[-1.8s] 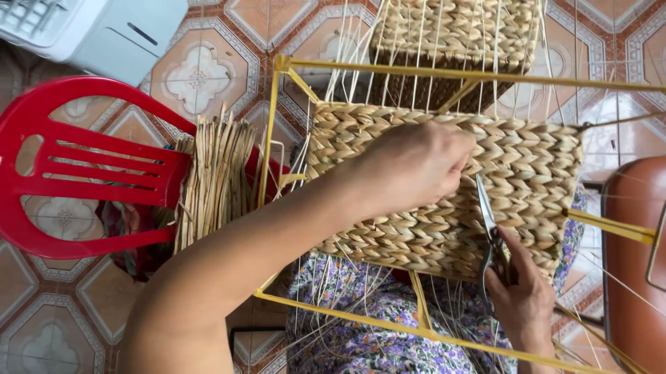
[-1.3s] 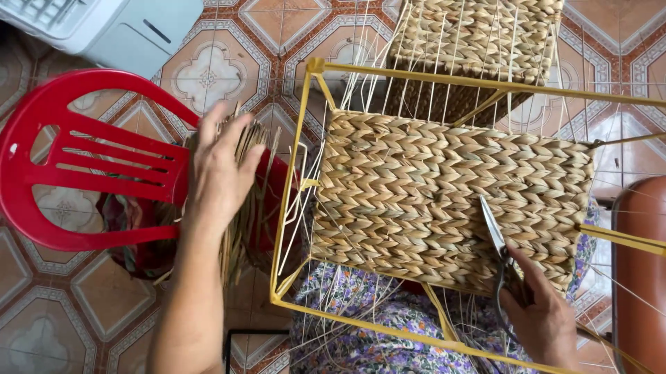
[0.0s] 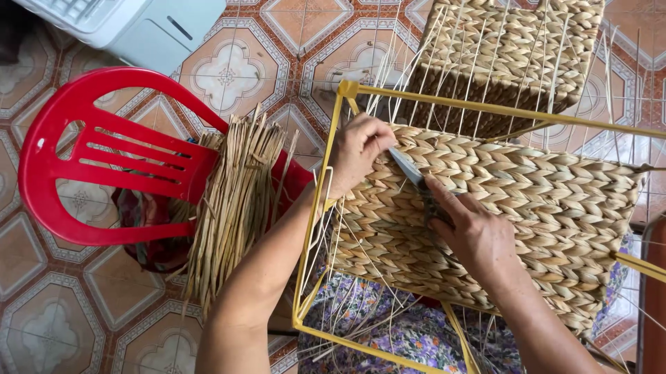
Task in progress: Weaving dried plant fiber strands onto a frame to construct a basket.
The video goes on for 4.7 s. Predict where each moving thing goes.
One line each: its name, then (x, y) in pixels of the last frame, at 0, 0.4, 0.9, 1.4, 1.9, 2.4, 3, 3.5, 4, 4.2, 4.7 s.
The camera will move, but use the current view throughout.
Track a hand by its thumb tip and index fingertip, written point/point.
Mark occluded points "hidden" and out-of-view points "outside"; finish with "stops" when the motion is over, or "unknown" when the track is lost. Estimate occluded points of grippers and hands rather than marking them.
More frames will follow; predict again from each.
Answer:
metal scissors: (426, 191) (438, 212) (416, 212) (416, 217) (411, 218) (476, 240) (448, 220) (466, 221) (445, 224) (434, 224) (423, 223)
left hand: (393, 141)/(389, 141) (371, 160)/(369, 154) (364, 169)/(360, 163) (366, 166)/(361, 164) (366, 167)/(359, 169) (418, 180)/(425, 169) (417, 176)/(413, 173) (403, 183)/(401, 169) (364, 183)/(363, 174) (370, 191)/(366, 181) (376, 186)/(367, 184)
right hand: (435, 224)/(430, 182) (445, 244)/(443, 201) (426, 244)/(416, 199) (425, 249)/(416, 205) (420, 249)/(414, 205) (477, 278)/(485, 232) (457, 259)/(454, 212) (475, 259)/(474, 215) (460, 262)/(451, 217) (452, 262)/(437, 215) (440, 258)/(425, 218)

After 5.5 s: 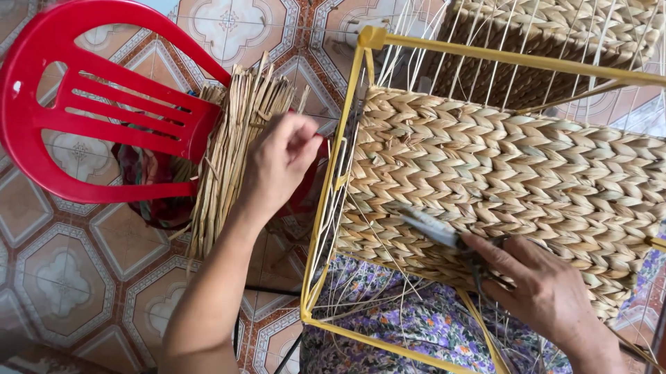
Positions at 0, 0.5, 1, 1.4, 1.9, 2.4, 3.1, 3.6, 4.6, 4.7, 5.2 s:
metal scissors: (460, 243) (427, 242) (407, 232) (416, 236) (490, 265) (476, 262) (458, 253) (476, 279) (491, 291) (493, 293) (483, 266)
left hand: (326, 148)/(320, 145) (358, 223)/(358, 210) (355, 220)/(352, 214) (346, 202)/(343, 200) (296, 253)/(302, 249) (408, 241)/(421, 225) (414, 235)/(413, 228) (393, 251)/(395, 246) (398, 253)/(393, 250) (396, 253)/(392, 249) (397, 246)/(398, 247)
right hand: (478, 280)/(466, 228) (453, 281)/(428, 231) (434, 272)/(408, 225) (443, 269)/(426, 227) (512, 302)/(500, 255) (494, 300)/(482, 250) (473, 291)/(459, 242) (496, 316)/(480, 265) (519, 333)/(503, 283) (520, 336)/(502, 284) (503, 307)/(492, 265)

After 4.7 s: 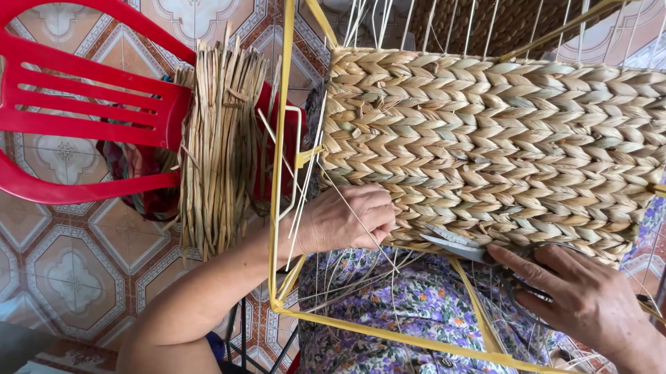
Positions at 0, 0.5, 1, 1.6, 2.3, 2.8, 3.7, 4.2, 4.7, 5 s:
metal scissors: (489, 257) (474, 230) (502, 278) (486, 270) (535, 216) (517, 206) (559, 238) (616, 246) outside outside
yellow wire basket frame with woven panel: (485, 158) (485, 158) (485, 158) (485, 158) (485, 158) (477, 150) outside outside outside outside
left hand: (382, 228)/(376, 225) (381, 221)/(382, 221) (421, 236)/(411, 236) (431, 233)/(423, 229) (272, 208)/(286, 201) (278, 172)/(278, 87) (268, 146)/(163, 80) (290, 134)/(192, 89) (298, 130)/(175, 110) (474, 192)/(464, 220)
right hand: (520, 296)/(496, 246) (498, 270)/(483, 228) (531, 317)/(514, 268) (515, 312)/(492, 261) (529, 257)/(548, 208) (514, 246)/(529, 200) (555, 270)/(576, 238) unknown

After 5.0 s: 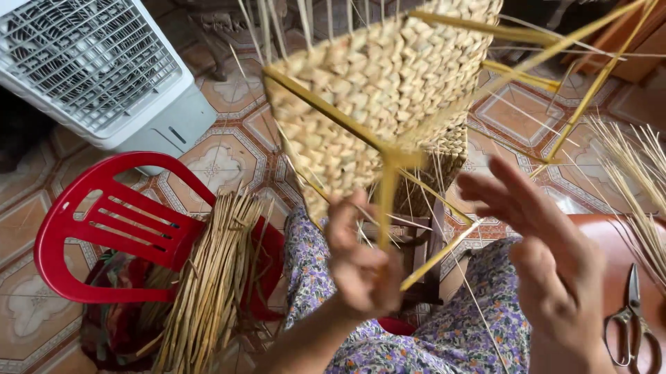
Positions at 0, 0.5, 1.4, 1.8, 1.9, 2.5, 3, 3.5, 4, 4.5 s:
yellow wire basket frame with woven panel: (401, 104) (427, 145) (402, 261) (426, 250) (431, 249) (437, 239) (437, 235) (443, 245) stops
left hand: (386, 243)/(379, 250) (445, 306)/(425, 279) (316, 241)/(309, 225) (325, 241)/(324, 234) (327, 237)/(325, 232) (325, 248)/(319, 215) (321, 252)/(324, 244) (322, 213)/(321, 217) (316, 217)/(304, 197) (314, 223)/(319, 235)
right hand: (523, 238)/(504, 167) (416, 172)/(390, 144) (528, 279)/(513, 254) (515, 210)/(507, 201) (511, 204)/(504, 196) (558, 367)/(548, 351) (424, 274)/(425, 259) (426, 276)/(427, 260) (430, 277)/(431, 261) (430, 274)/(431, 261)

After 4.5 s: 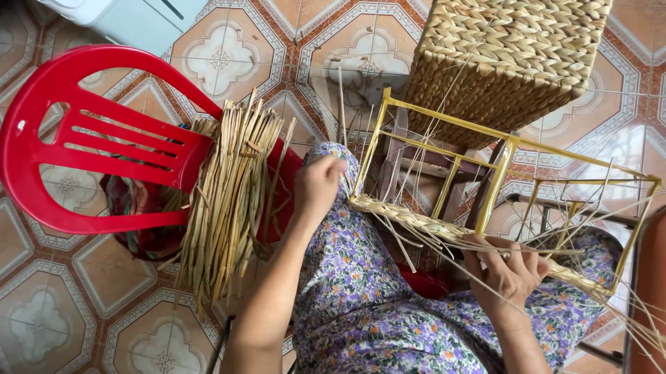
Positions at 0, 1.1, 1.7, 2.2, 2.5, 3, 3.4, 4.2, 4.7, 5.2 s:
left hand: (339, 167)/(343, 181) (387, 173)/(382, 180) (384, 189)/(376, 179) (395, 195)/(381, 198) (398, 192)/(388, 194) (401, 182)/(391, 184) (408, 175)/(403, 176) (423, 188)/(414, 192) (398, 230)/(400, 216) (399, 223)/(409, 221)
right hand: (469, 247)/(475, 235) (432, 308)/(430, 285) (398, 161)/(393, 175) (401, 152)/(395, 167) (402, 147)/(400, 172) (462, 172)/(458, 172) (432, 207)/(443, 202) (434, 190)/(433, 191) (412, 226)/(418, 216) (415, 237)/(420, 228)

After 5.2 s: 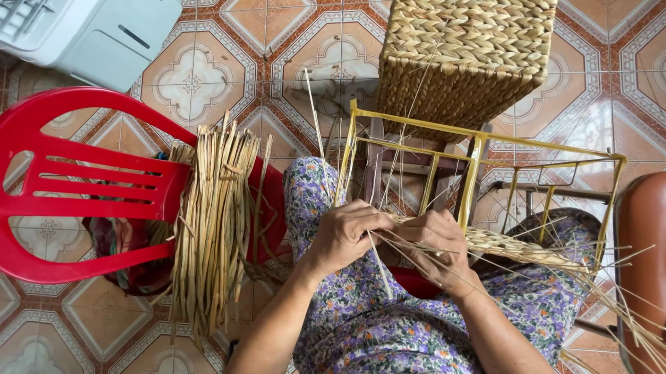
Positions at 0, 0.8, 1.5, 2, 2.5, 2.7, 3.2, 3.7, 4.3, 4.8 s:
left hand: (381, 229)/(389, 227) (390, 200)/(385, 202) (408, 225)/(401, 220) (412, 218)/(401, 217) (414, 198)/(411, 197) (412, 201)/(409, 199) (418, 203)/(414, 204) (421, 207)/(418, 201) (420, 208)/(417, 195) (441, 291)/(441, 276)
right hand: (397, 243)/(399, 234) (409, 172)/(404, 179) (419, 214)/(416, 213) (435, 235)/(438, 222) (439, 203)/(437, 200) (434, 188)/(430, 191) (473, 249)/(469, 243) (457, 249)/(460, 226) (458, 200)/(480, 159) (493, 287)/(504, 264)

